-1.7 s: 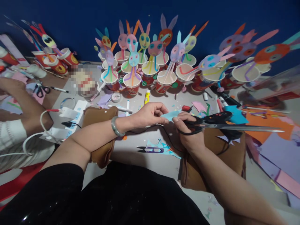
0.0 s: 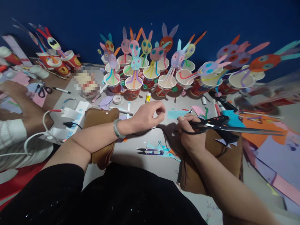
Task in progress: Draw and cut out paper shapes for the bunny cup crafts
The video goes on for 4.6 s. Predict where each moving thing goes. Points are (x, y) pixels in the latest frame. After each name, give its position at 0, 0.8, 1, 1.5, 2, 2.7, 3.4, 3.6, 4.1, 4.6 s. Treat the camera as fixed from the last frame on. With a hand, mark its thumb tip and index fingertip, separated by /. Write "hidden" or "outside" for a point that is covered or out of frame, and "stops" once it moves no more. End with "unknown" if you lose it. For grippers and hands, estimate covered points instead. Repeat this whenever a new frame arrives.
large black-handled scissors: (213, 128) (208, 124) (208, 124) (208, 126) (171, 124) (162, 117) (171, 112) (167, 113) (168, 117) (168, 117)
small light blue paper piece: (176, 114) (171, 115) (171, 116) (170, 115) (174, 132) (172, 113) (160, 95) (159, 95) (162, 105) (162, 105)
left hand: (164, 116)/(164, 114) (172, 115)/(166, 113) (172, 117)/(166, 114) (174, 116)/(168, 115) (173, 134)/(170, 129) (175, 118)/(167, 114) (158, 97)/(155, 96) (157, 96)/(155, 96) (160, 105)/(158, 105) (160, 105)/(158, 105)
right hand: (179, 116)/(182, 124) (173, 118)/(172, 113) (172, 119)/(173, 113) (173, 117)/(176, 123) (155, 135)/(163, 139) (159, 131)/(158, 134) (163, 131)/(167, 130) (161, 136)/(163, 131) (161, 133)/(164, 132) (162, 133)/(165, 133)

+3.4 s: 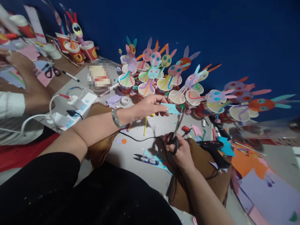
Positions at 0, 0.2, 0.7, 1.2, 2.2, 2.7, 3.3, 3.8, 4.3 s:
small light blue paper piece: (172, 109) (170, 108) (171, 118) (171, 118) (170, 117) (169, 116) (169, 114) (169, 118) (169, 118)
left hand: (169, 109)/(167, 108) (169, 109)/(166, 108) (168, 118)/(167, 117) (169, 118)/(167, 117) (169, 118)/(167, 117) (169, 117)/(167, 116) (169, 115)/(167, 115) (169, 118)/(168, 118) (169, 118)/(167, 118)

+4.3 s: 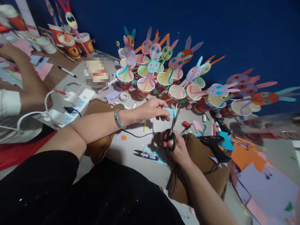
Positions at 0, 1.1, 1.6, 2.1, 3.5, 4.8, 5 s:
large black-handled scissors: hidden (182, 124) (190, 122) hidden (172, 128) stops
small light blue paper piece: (170, 113) (171, 112) (172, 128) hidden (172, 115) stops
left hand: (169, 114)/(168, 113) (169, 112)/(168, 113) (171, 125)/(172, 128) (175, 126)/(169, 129) (170, 114)/(166, 114) stops

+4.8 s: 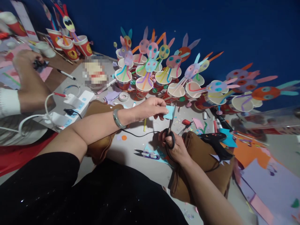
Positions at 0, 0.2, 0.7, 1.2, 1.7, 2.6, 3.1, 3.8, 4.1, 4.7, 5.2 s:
large black-handled scissors: (171, 125) (171, 125) (172, 125) (176, 124) (177, 123) (172, 125) (171, 126) (171, 125) (172, 124) (192, 121) (184, 123)
left hand: (168, 111)/(165, 111) (168, 111)/(165, 111) (167, 111)/(165, 110) (167, 110)/(167, 109) (168, 110)/(165, 107) (170, 114)/(167, 110) (168, 116)/(167, 113) (168, 116)/(167, 113) (168, 116)/(167, 112) (175, 117)/(171, 114) (173, 115)/(167, 116)
right hand: (167, 136)/(164, 141) (166, 135)/(163, 141) (167, 134)/(166, 141) (172, 135)/(168, 141) (174, 135)/(167, 139) (167, 138)/(164, 140) (166, 138)/(164, 141) (166, 137)/(164, 141) (166, 134)/(164, 141) (179, 129)/(173, 135) (172, 132)/(169, 137)

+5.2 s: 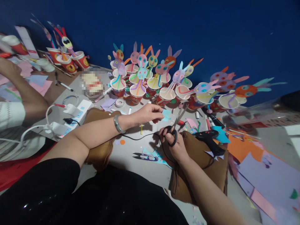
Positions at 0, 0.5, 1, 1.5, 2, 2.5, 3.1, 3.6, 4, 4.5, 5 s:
large black-handled scissors: (176, 123) (168, 125) (168, 126) (167, 125) (168, 125) (167, 125) (167, 125) (167, 125) (167, 125) (167, 124) (170, 124)
right hand: (166, 132)/(164, 138) (161, 139)/(158, 138) (162, 139)/(159, 140) (163, 138)/(160, 141) (164, 138)/(158, 139) (163, 137)/(159, 140) (163, 136)/(160, 141) (163, 135)/(160, 141) (162, 134)/(161, 141) stops

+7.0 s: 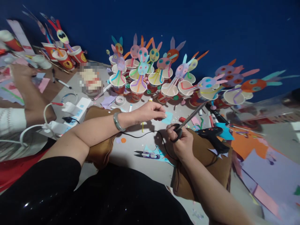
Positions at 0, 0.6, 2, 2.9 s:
small light blue paper piece: (167, 117) (167, 114) (167, 118) (168, 126)
left hand: (167, 116)/(164, 117) (168, 112)/(164, 113) (165, 118)/(164, 116) (170, 127)/(168, 123)

